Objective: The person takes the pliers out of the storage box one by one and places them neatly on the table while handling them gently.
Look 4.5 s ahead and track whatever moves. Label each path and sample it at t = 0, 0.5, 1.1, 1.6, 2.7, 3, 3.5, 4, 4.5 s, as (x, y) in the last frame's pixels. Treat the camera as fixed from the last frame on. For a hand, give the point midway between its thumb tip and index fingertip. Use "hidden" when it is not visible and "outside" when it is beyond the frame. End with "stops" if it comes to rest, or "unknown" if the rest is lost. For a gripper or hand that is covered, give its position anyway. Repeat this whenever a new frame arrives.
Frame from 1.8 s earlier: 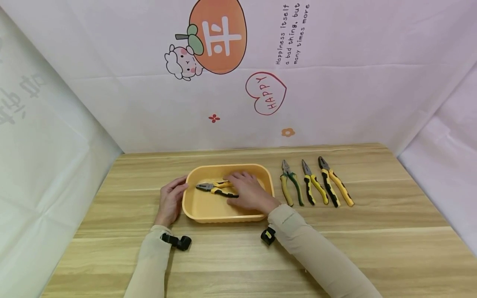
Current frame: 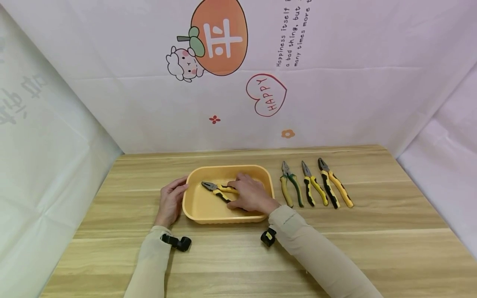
yellow and black combination pliers: (223, 192) (222, 188) (222, 183) (225, 179) (243, 179) (249, 178) (259, 178) (270, 179) (280, 178)
right hand: (231, 195) (231, 193) (232, 188) (234, 185) (252, 185) (258, 185) (268, 184) (278, 185) (289, 184)

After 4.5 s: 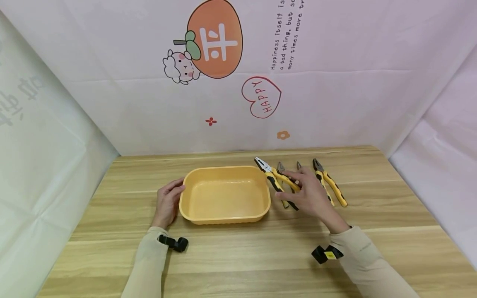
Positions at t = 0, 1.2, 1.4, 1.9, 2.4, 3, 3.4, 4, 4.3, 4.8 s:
yellow and black combination pliers: (276, 178) (296, 175) (301, 174) (314, 172) (325, 172) (339, 174) (344, 175) stops
right hand: (284, 184) (305, 179) (309, 178) (323, 176) (332, 177) (345, 179) (349, 180) stops

